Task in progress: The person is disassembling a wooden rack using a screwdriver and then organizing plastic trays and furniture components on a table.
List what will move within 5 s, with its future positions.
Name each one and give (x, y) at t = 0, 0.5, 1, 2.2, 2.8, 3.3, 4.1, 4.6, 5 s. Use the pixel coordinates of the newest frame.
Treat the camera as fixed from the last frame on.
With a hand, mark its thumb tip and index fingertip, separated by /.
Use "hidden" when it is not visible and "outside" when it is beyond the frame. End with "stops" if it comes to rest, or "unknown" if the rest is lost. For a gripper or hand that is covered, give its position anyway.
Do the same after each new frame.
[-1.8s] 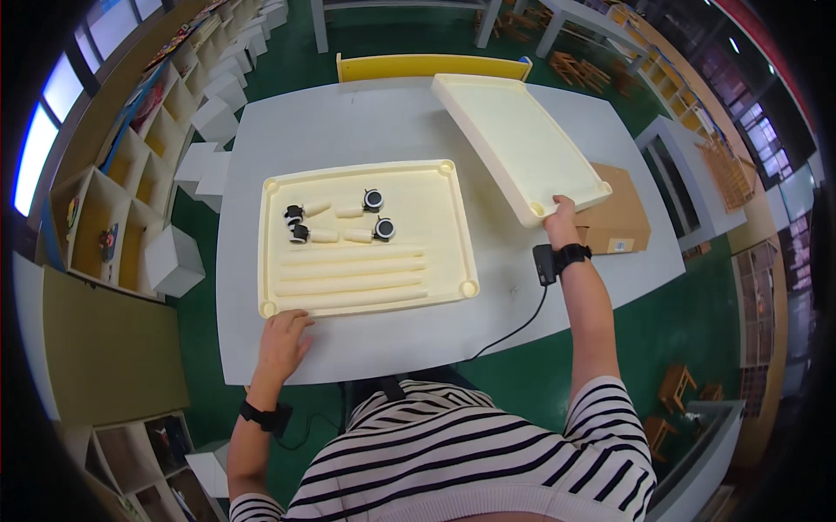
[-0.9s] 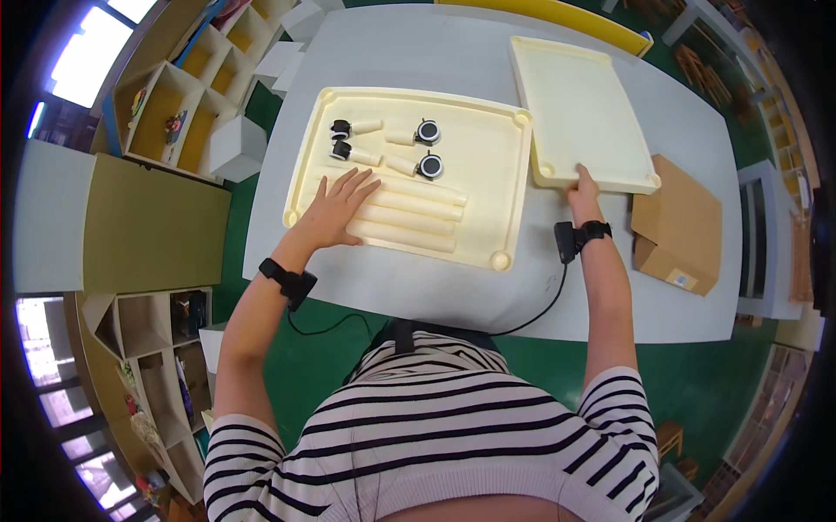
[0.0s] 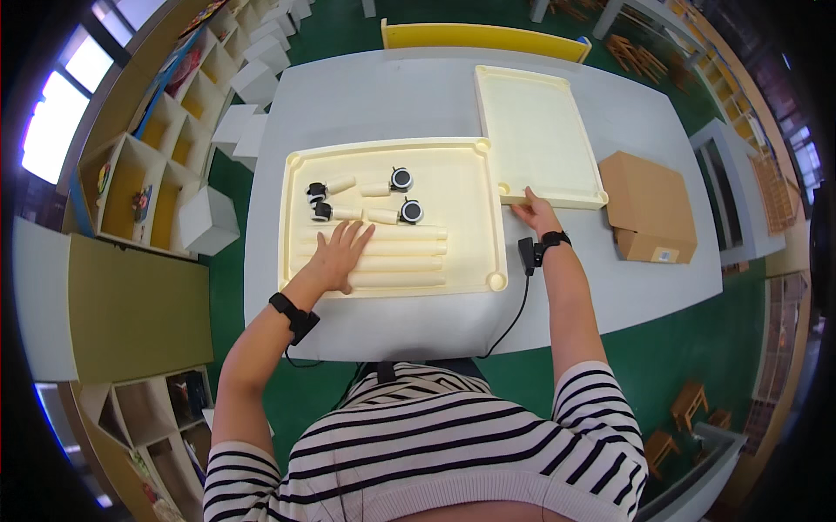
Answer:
bundle of cream plastic tubes: (376, 257) (376, 257) (371, 254) (382, 260) (379, 267) (361, 228) (435, 264) (586, 270) (625, 279)
caster wheel with cream stem: (324, 191) (324, 191) (324, 191) (324, 191) (324, 191) (324, 191) (324, 191) (341, 185) (354, 180)
caster wheel with cream stem: (330, 211) (330, 211) (330, 211) (330, 211) (330, 211) (330, 211) (330, 211) (347, 210) (345, 213)
left hand: (347, 288)/(371, 224) (350, 280)/(372, 219) (358, 265)/(375, 219) (368, 269)/(376, 228) (380, 265)/(393, 235) (395, 222)/(378, 174) (432, 239)/(426, 189) (337, 212)/(353, 180) (356, 198)/(354, 161)
right hand: (527, 182)/(523, 189) (514, 196)/(520, 195) (413, 267)/(404, 222) (423, 264)/(415, 232) (422, 270)/(414, 237) (407, 234)/(416, 187) (448, 254)/(429, 232) (590, 273)/(576, 239) (619, 284)/(612, 262)

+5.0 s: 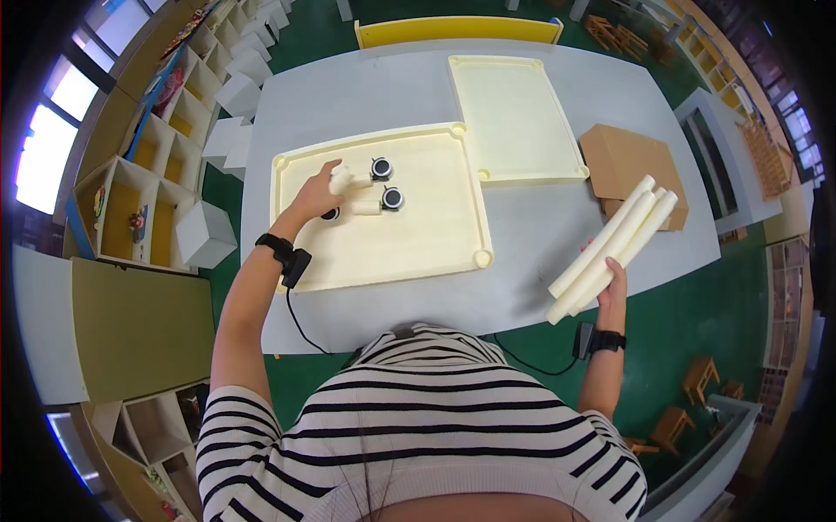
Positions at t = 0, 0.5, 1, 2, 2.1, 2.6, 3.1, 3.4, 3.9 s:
bundle of cream plastic tubes: (613, 248) (600, 220) (561, 241) (560, 235) (563, 233) (561, 232) (561, 232) (565, 226) (565, 226)
caster wheel with cream stem: (338, 176) hidden hidden (339, 218) (339, 219) (286, 249) (237, 279) hidden hidden
caster wheel with cream stem: (332, 209) (362, 203) (358, 225) (367, 230) (369, 230) (360, 228) (242, 293) (282, 308) (277, 319)
caster wheel with cream stem: (384, 201) (384, 201) (392, 191) (393, 188) (393, 188) (360, 173) (211, 247) (267, 274) (286, 272)
caster wheel with cream stem: (376, 171) (376, 171) (376, 171) (380, 170) (380, 169) (357, 163) (205, 243) (259, 273) (267, 270)
left hand: (342, 193)/(337, 159) (359, 213)/(357, 180) (365, 210)/(356, 184) (377, 211)/(376, 185) (380, 210)/(375, 185) (366, 198)/(352, 184) (230, 252)/(228, 253) (282, 283)/(270, 278) (298, 290)/(285, 277)
right hand: (609, 255)/(601, 234) (596, 233)/(585, 214) (571, 265)/(566, 233) (547, 243)/(557, 215) (549, 238)/(560, 210) (548, 244)/(563, 212) (526, 224)/(544, 192) (477, 214)/(495, 204) (497, 183)/(511, 187)

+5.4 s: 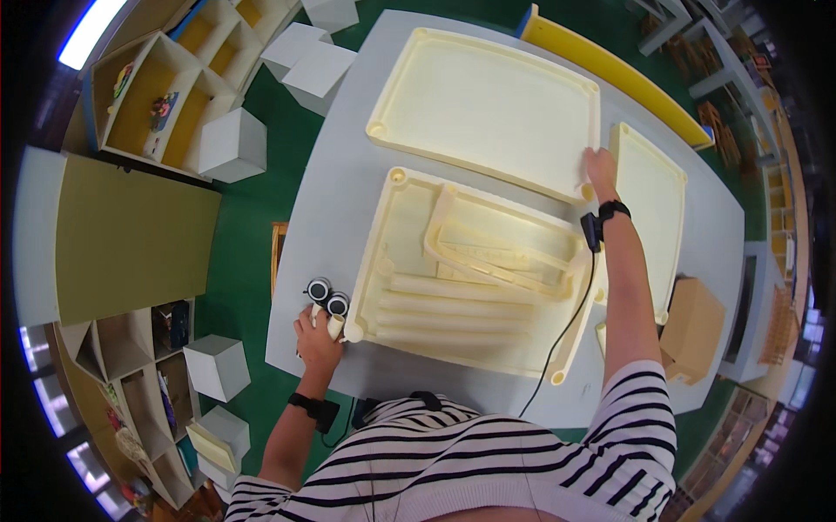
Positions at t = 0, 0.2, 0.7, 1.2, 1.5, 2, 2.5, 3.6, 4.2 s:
cream plastic tray: (490, 111) (482, 115) (499, 131) stops
cream tray holding tubes and handle parts: (470, 271) (470, 271) (470, 271) (476, 249) (477, 249) (475, 252) (470, 256) (479, 276) (479, 276)
caster wheel with cream stem: hidden hidden hidden hidden hidden hidden hidden (265, 323) (272, 377)
caster wheel with cream stem: hidden hidden hidden hidden hidden (328, 340) (333, 338) (306, 341) (306, 341)
caster wheel with cream stem: (319, 292) (318, 292) (319, 302) (318, 302) (321, 302) (310, 307) stops
left hand: (336, 330)/(326, 312) (338, 330)/(326, 311) (335, 321)/(323, 305) (335, 307)/(325, 291) (335, 303)/(325, 286) (333, 303)/(316, 284) (333, 297)/(319, 280) (258, 309)/(253, 293) (257, 356)/(260, 357)
right hand: (585, 144)/(594, 153) (572, 153)/(580, 160) (577, 229)/(566, 227) (550, 355)/(570, 339) (545, 350)/(571, 331) (539, 348)/(566, 330) (541, 342)/(569, 323) (604, 315)/(599, 304) (600, 267)/(596, 266)

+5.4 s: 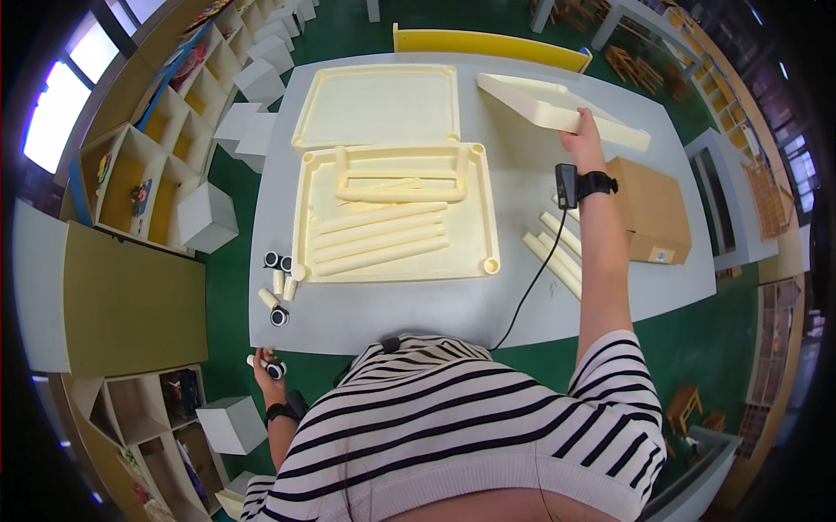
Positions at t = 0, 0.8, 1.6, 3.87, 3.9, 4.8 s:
cream plastic tray: (562, 110) (478, 127) (422, 202) (402, 287) (403, 286) (381, 280)
caster wheel with cream stem: (270, 368) (375, 228) (360, 264) (300, 250) (298, 251) (304, 325)
left hand: (257, 348)/(259, 347) (398, 183)/(403, 165) (370, 227)/(358, 226) (305, 259)/(295, 249) (304, 260)/(293, 250) (318, 344)/(311, 338)
right hand: (579, 102)/(576, 101) (527, 201)/(540, 165) (424, 283)/(422, 251) (519, 277)/(511, 285) (520, 277)/(511, 285) (500, 283)/(518, 271)

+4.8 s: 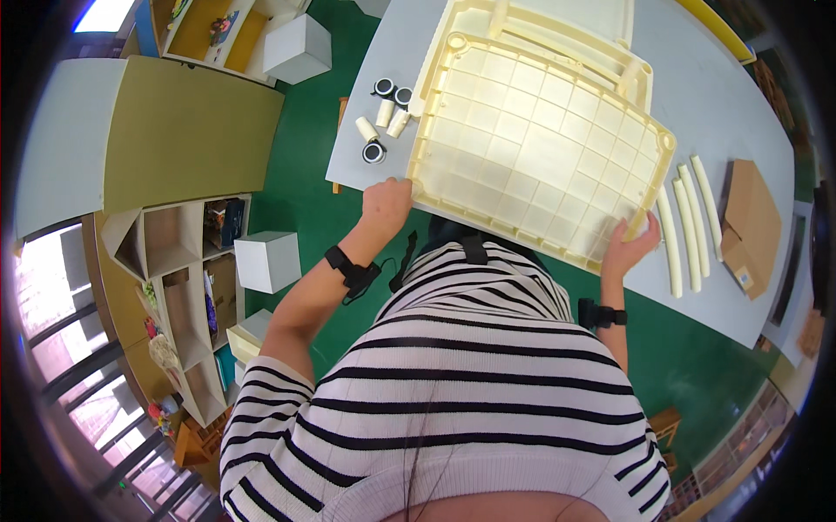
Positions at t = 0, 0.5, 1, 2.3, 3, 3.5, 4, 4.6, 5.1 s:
caster wheel with cream stem: (406, 172) (396, 213) (410, 198) (410, 200) (410, 195) (398, 204) stops
caster wheel with cream stem: (371, 146) (371, 146) (371, 146) (371, 146) (371, 146) (375, 151) (404, 30) (450, 35) (464, 30)
left hand: (410, 197)/(404, 187) (410, 193)/(391, 168) (411, 168)/(404, 185) (410, 177)/(411, 195) (411, 175)/(416, 194) (362, 137)/(377, 129) (421, 50)/(415, 34) (461, 43)/(446, 29) (465, 48)/(454, 30)
right hand: (628, 213)/(649, 212) (503, 206)/(490, 173) stops

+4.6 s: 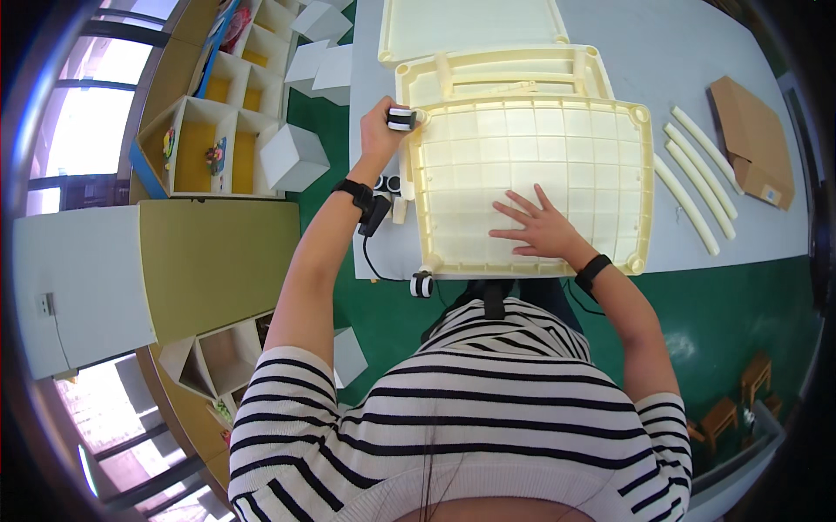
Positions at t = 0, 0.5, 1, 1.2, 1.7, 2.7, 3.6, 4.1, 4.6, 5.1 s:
caster wheel with cream stem: (397, 191) (397, 191) (397, 191) (396, 189) (395, 189) (661, 106) (642, 102) (645, 101) (659, 113) (673, 122)
left hand: (419, 117)/(400, 111) (425, 119)/(409, 106) (391, 192)/(383, 185) (415, 218)/(395, 211) (417, 221)/(405, 205) (434, 201)/(408, 185) (429, 205)/(407, 186) (430, 200)/(407, 186) (437, 201)/(410, 183) (440, 207)/(413, 186)

